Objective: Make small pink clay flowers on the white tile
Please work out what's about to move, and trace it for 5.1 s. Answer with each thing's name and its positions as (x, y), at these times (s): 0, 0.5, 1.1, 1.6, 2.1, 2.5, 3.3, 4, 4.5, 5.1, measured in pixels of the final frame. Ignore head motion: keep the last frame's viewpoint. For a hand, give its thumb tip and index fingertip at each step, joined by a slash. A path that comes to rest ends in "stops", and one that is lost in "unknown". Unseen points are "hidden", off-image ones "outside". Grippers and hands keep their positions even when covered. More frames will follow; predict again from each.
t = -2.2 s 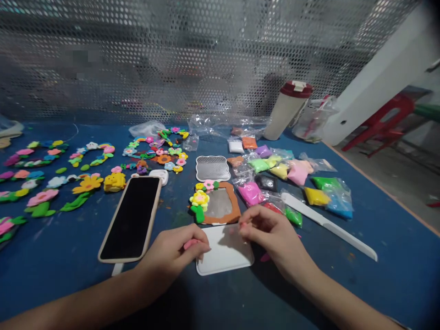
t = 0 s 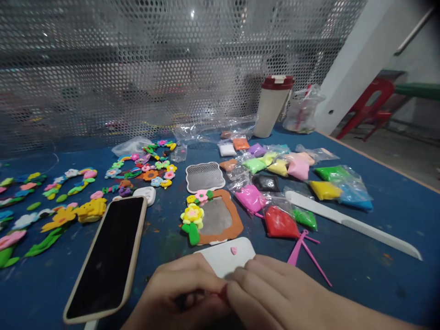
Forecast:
pink clay lump: (221, 294) (211, 271) (212, 276) (201, 285) (193, 260) (192, 283) (190, 267) (191, 268) hidden hidden
small pink clay ball: hidden hidden hidden (237, 278) (233, 267) (234, 275) (229, 265) (229, 269) (227, 267) (224, 265)
left hand: (227, 299)/(231, 311) (215, 272)/(215, 271) (223, 281)/(224, 286) (209, 264)/(209, 283) (210, 259)/(208, 260) (217, 280)/(205, 305) (207, 251)/(206, 281) (211, 258)/(211, 284) (218, 292)/(226, 303) (211, 296)/(211, 314)

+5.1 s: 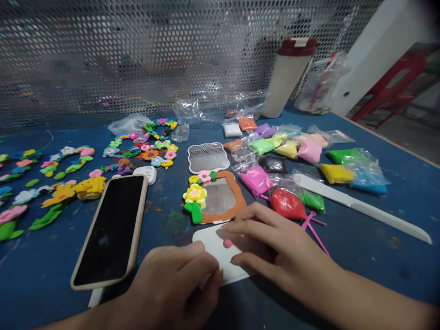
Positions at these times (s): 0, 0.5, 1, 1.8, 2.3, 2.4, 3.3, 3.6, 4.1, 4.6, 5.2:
pink clay lump: hidden hidden (208, 252) (211, 260) (216, 262) (215, 266) (227, 257) (222, 253) (222, 270) (224, 253) (236, 268)
small pink clay ball: (228, 243) (230, 242) (229, 248) (227, 262) hidden hidden hidden hidden hidden hidden hidden
left hand: (214, 272)/(213, 287) (210, 263)/(229, 238) (217, 255)/(222, 258) (223, 259)/(219, 271) (225, 270)/(211, 257) (229, 275)/(209, 265) (229, 263)/(235, 329) (240, 284)/(245, 271) (241, 285)/(247, 329) (243, 300)/(243, 279) (245, 295)/outside
right hand: (239, 252)/(222, 240) (250, 230)/(238, 237) (235, 245)/(225, 247) (229, 262)/(231, 269) (228, 266)/(227, 275) (227, 274)/(223, 281) (230, 232)/(245, 257) (237, 223)/(248, 227) (222, 281)/(235, 281) (234, 246)/(244, 234) (229, 228)/(259, 258)

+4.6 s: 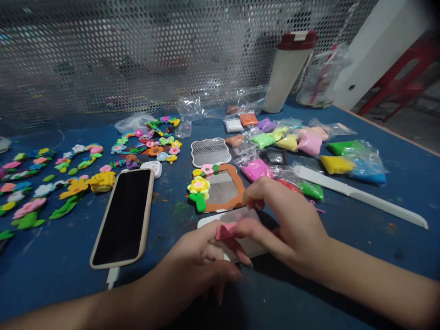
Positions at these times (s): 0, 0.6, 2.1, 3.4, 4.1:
pink clay lump: (225, 231) (237, 243) (232, 240) (229, 237) (233, 244)
left hand: (243, 270)/(243, 255) (245, 264)/(248, 304) (246, 270)/(249, 280) (247, 267)/(235, 275) (240, 252)/(228, 296)
right hand: (235, 219)/(244, 213) (230, 208)/(257, 234) (241, 223)/(253, 239) (234, 237)/(250, 246) (228, 217)/(254, 236)

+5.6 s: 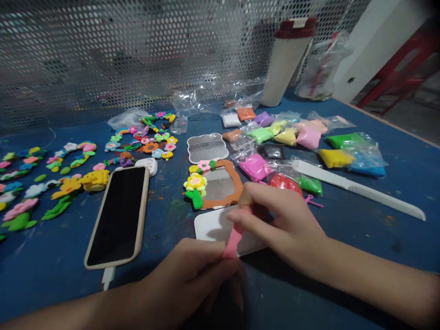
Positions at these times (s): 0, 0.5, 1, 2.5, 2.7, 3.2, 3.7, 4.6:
pink clay lump: (233, 242) (220, 259) (218, 227) (204, 227) (209, 227) (205, 225) (199, 221) (201, 224)
left hand: (240, 259)/(243, 301) (247, 291)/(236, 294) (224, 224)/(229, 238) (226, 221)/(216, 230) (228, 227)/(222, 230) (226, 222)/(220, 237) (217, 214)/(213, 238) (223, 218)/(215, 237)
right hand: (227, 214)/(252, 227) (215, 263)/(228, 257) (228, 227)/(223, 228) (234, 205)/(227, 206) (231, 219)/(238, 225) (231, 229)/(233, 237) (230, 226)/(225, 234) (222, 236)/(226, 235)

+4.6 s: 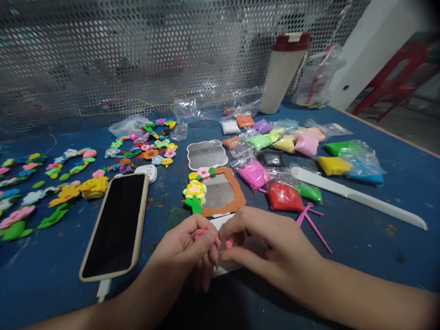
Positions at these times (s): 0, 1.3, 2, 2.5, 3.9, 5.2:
pink clay lump: (201, 235) (202, 236) (201, 239) (200, 235) (196, 245) (203, 237)
small pink clay ball: (229, 245) (237, 234) hidden hidden (234, 238) hidden
left hand: (222, 229)/(214, 249) (226, 230)/(220, 248) (225, 232)/(218, 253) (220, 229)/(219, 244) (209, 220)/(199, 238) (213, 224)/(211, 241)
right hand: (221, 248)/(226, 247) (228, 239)/(235, 242) (232, 236)/(230, 244) (237, 223)/(235, 225) (226, 239)/(232, 247) (228, 241)/(224, 255)

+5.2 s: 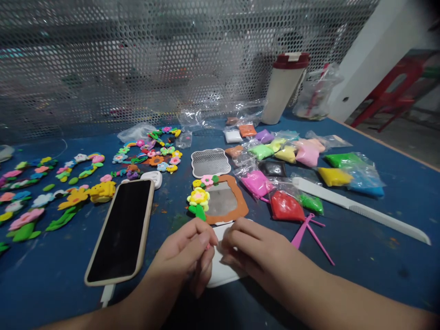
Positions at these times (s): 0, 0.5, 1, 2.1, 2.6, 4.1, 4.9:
pink clay lump: (208, 244) (207, 244) (206, 243) (216, 255) (196, 236) (200, 238) (197, 235)
left hand: (218, 231)/(216, 248) (210, 231)/(215, 249) (210, 229)/(214, 246) (230, 250)/(228, 224) (214, 233)/(218, 240) (219, 239)/(221, 245) (216, 232)/(219, 244)
right hand: (231, 249)/(227, 263) (230, 253)/(223, 261) (233, 253)/(219, 250) (224, 255)/(223, 263) (237, 230)/(234, 225) (236, 229)/(233, 228) (236, 239)/(235, 244)

